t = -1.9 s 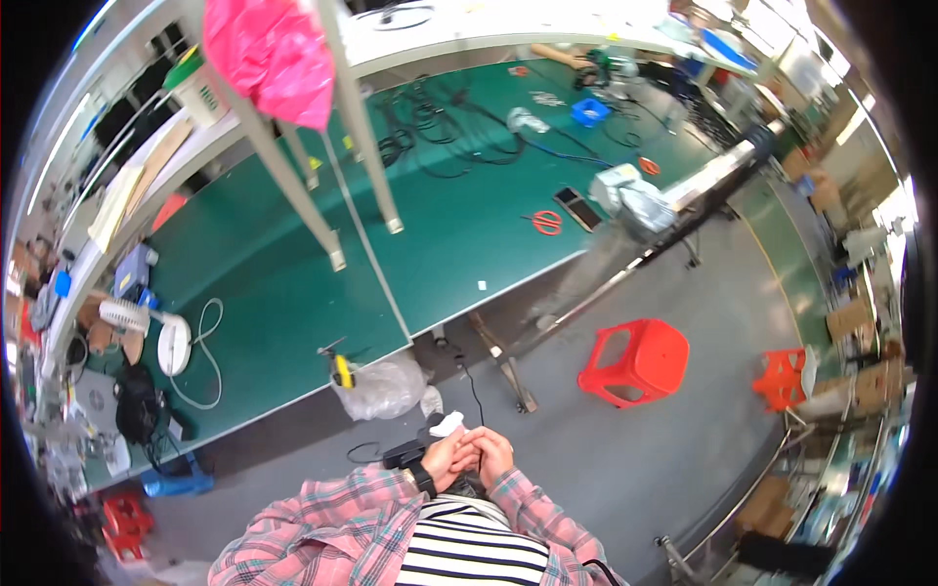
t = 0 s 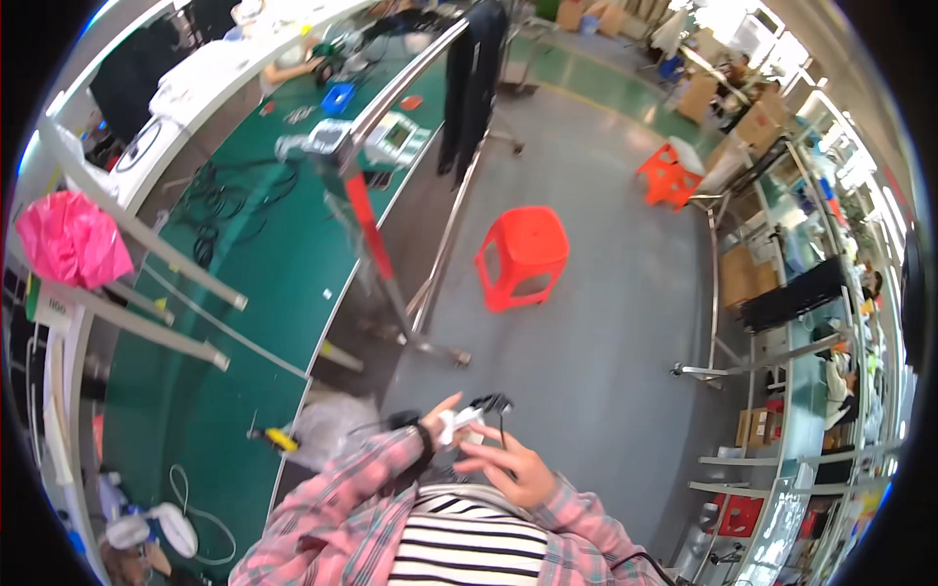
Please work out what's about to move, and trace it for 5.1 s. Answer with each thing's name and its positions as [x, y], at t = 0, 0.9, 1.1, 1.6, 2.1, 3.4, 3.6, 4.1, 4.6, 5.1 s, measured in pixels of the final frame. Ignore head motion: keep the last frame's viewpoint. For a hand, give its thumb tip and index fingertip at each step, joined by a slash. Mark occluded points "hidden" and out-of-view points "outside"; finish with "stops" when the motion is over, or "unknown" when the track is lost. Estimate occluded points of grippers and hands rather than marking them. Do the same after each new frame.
white tissue: [457, 423] [483, 403] [447, 393] [444, 368] [431, 370] [449, 382] [446, 393] [446, 399] [438, 404] [461, 410]
black device with strap: [491, 406] [496, 349] [484, 356] [499, 361] [474, 368] [469, 396] [472, 400] [473, 396] [473, 395] [484, 414]
left hand: [452, 392]/[472, 415] [489, 412]/[500, 391] [466, 387]/[472, 365] [462, 367]/[466, 357] [450, 361]/[465, 351] [461, 383]/[465, 380] [462, 386]/[467, 383] [459, 391]/[463, 386] [453, 399]/[456, 394] [484, 416]/[486, 412]
right hand: [492, 468]/[471, 444] [516, 351]/[500, 326] [509, 379]/[496, 326] [523, 369]/[486, 335] [493, 366]/[484, 337] [478, 412]/[481, 407] [482, 409]/[489, 401] [483, 405]/[491, 393] [486, 406]/[488, 390] [491, 416]/[487, 402]

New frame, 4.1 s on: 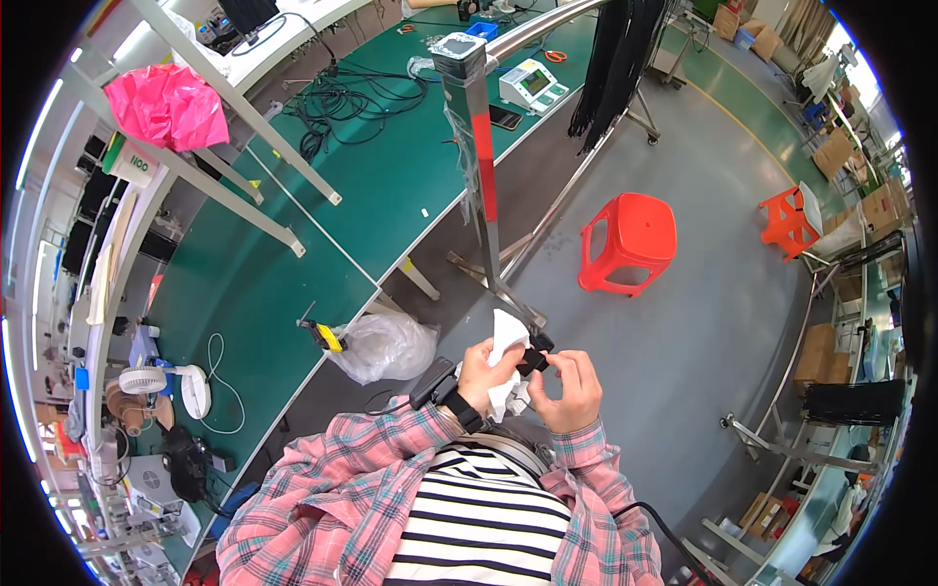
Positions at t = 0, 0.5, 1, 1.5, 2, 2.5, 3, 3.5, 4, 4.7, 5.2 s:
white tissue: [506, 352] [496, 354] [515, 368] [512, 372] [511, 373] [501, 370] [496, 364] [495, 359] [498, 357] [501, 344] [496, 337]
black device with strap: [533, 357] [534, 357] [536, 381] [534, 388] [529, 384] [532, 380] [529, 373] [529, 371] [532, 362] [536, 347] [543, 340]
left hand: [521, 348]/[527, 344] [512, 353]/[518, 350] [535, 382]/[539, 379] [530, 384]/[537, 385] [527, 384]/[532, 385] [520, 379]/[519, 391] [515, 376]/[517, 386] [515, 371]/[518, 381] [525, 365]/[525, 379] [523, 352]/[532, 356] [521, 345]/[533, 323]
right hand: [539, 371]/[552, 361] [541, 374]/[550, 358] [542, 385]/[544, 370] [547, 386]/[544, 376] [542, 385]/[543, 384] [547, 383]/[548, 381] [539, 380]/[538, 349] [540, 372]/[539, 348] [545, 358]/[543, 339] [554, 331]/[549, 327] [579, 326]/[578, 328]

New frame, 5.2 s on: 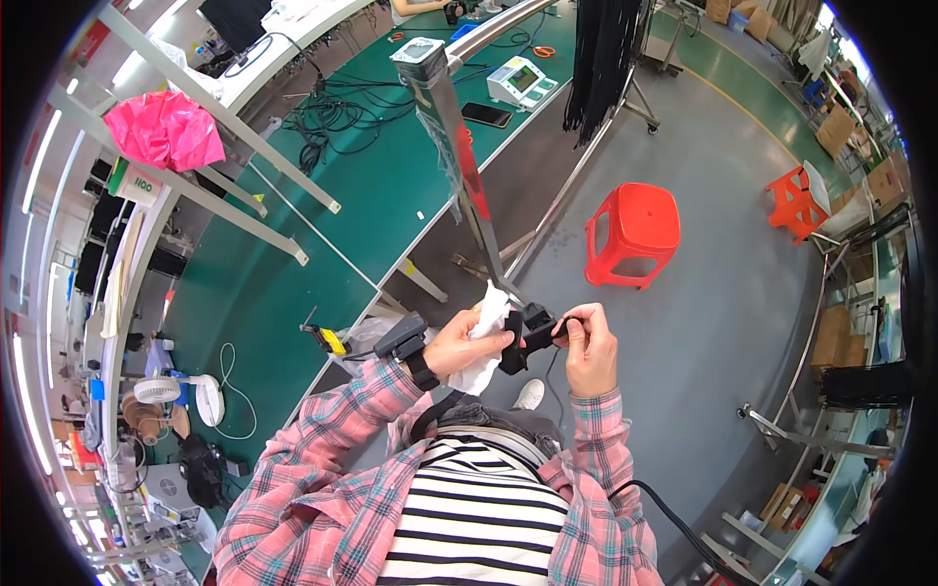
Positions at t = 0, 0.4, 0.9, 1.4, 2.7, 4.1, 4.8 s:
white tissue: [485, 331] [490, 355] [490, 388] [455, 418] [461, 376] [483, 409] [486, 416]
black device with strap: [532, 333] [529, 370] [510, 419] [484, 423] [511, 421] [507, 434] [503, 438]
left hand: [510, 338]/[523, 315] [516, 360]/[529, 353] [506, 407]/[501, 417] [491, 390]/[504, 391] [476, 350]/[493, 349] [504, 415]/[515, 416] [506, 430]/[515, 416]
right hand: [568, 317]/[567, 318] [542, 337]/[542, 334] [515, 395]/[519, 379] [469, 399]/[475, 384] [434, 425]/[430, 427] [414, 444]/[410, 425] [429, 436]/[422, 427]

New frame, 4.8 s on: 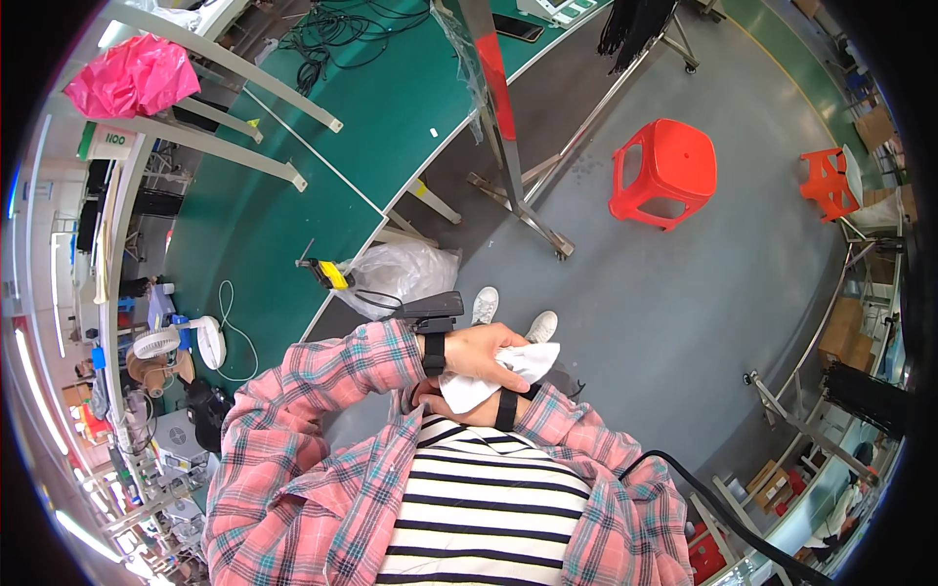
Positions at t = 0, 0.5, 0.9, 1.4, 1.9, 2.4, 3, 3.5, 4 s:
white tissue: [501, 371] [469, 345] [431, 375] [483, 353] [458, 413] hidden hidden hidden hidden
black device with strap: [519, 397] [529, 384] [548, 382] [554, 381] [574, 380] [555, 371] [536, 367] [523, 381] [513, 388]
left hand: [523, 390]/[532, 371] [482, 319]/[505, 309] [430, 374]/[437, 365] [486, 355]/[488, 347] [452, 420]/[456, 416] [444, 425]/[452, 412] [415, 388]/[429, 371] [517, 367]/[532, 365] [509, 366]/[513, 371]
right hand: [437, 392]/[430, 380] [433, 405]/[421, 401] [454, 400]/[445, 398] [470, 406]/[459, 403] [489, 398]/[480, 396] [465, 399]/[458, 398] [445, 400]/[442, 400] [434, 413]/[428, 412] [426, 421]/[424, 423]

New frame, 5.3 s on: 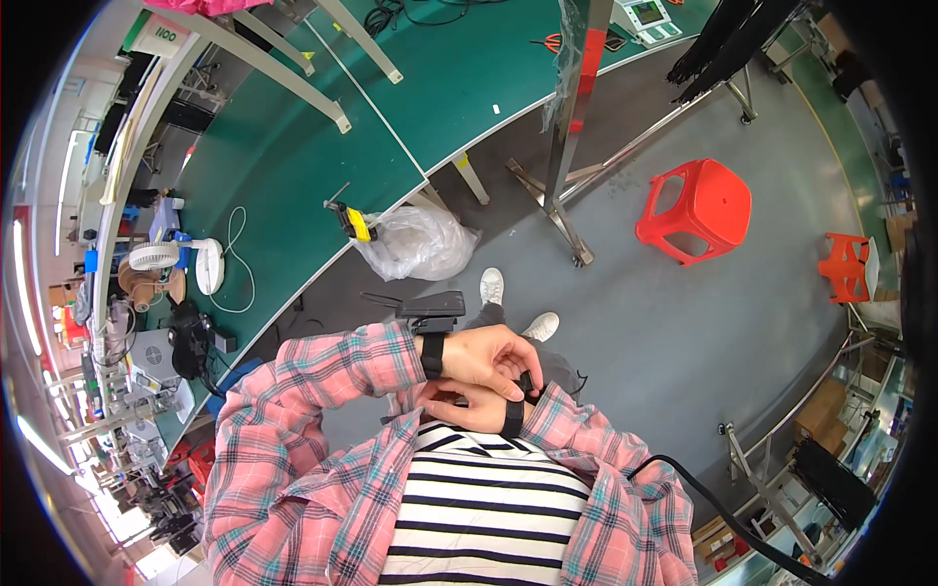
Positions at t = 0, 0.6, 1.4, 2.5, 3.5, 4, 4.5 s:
black device with strap: [525, 397] [524, 402] [529, 404] [528, 404] [566, 412] [607, 368] [626, 318]
left hand: [516, 400]/[538, 389] [512, 401]/[514, 385] [510, 401]/[518, 390] [513, 392]/[525, 391] [557, 407]/[571, 407] [593, 356]/[606, 358] [614, 305]/[627, 303]
right hand: [427, 412]/[418, 407] [431, 417]/[423, 401] [433, 425]/[420, 408] [441, 417]/[433, 410] [490, 431]/[490, 430] [607, 359]/[594, 364] [546, 309]/[549, 303]

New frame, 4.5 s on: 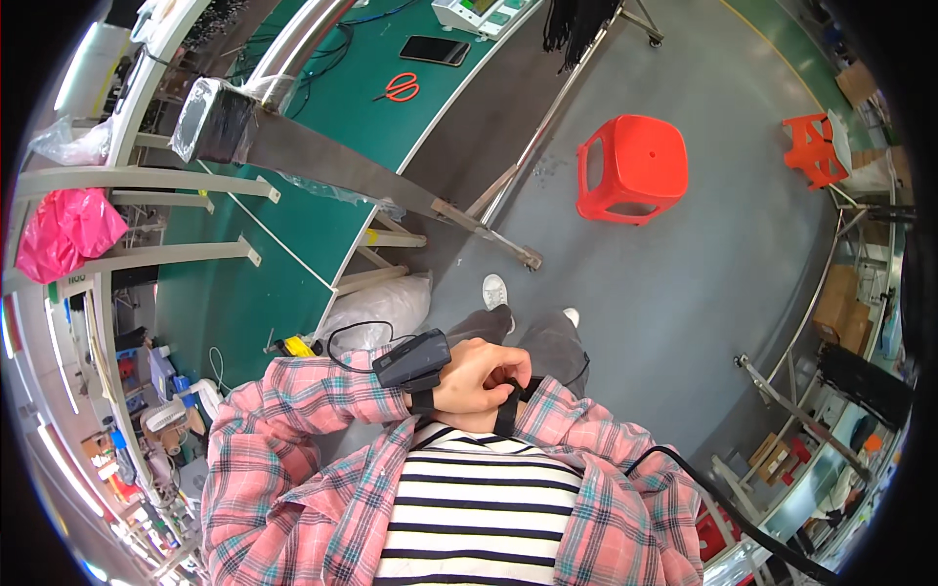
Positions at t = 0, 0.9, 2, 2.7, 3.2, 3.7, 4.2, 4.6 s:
black device with strap: [520, 396] [642, 350] [632, 349] [639, 352] [637, 356] [638, 358] [640, 371] [641, 366]
left hand: [504, 389]/[519, 381] [620, 362]/[634, 351] [603, 363]/[619, 347] [614, 373]/[618, 364] [624, 382]/[612, 381] [624, 382]/[619, 371] [629, 384]/[632, 372] [629, 380]/[632, 365]
right hand: [442, 412]/[439, 411] [567, 422]/[549, 423] [553, 425]/[533, 426] unknown

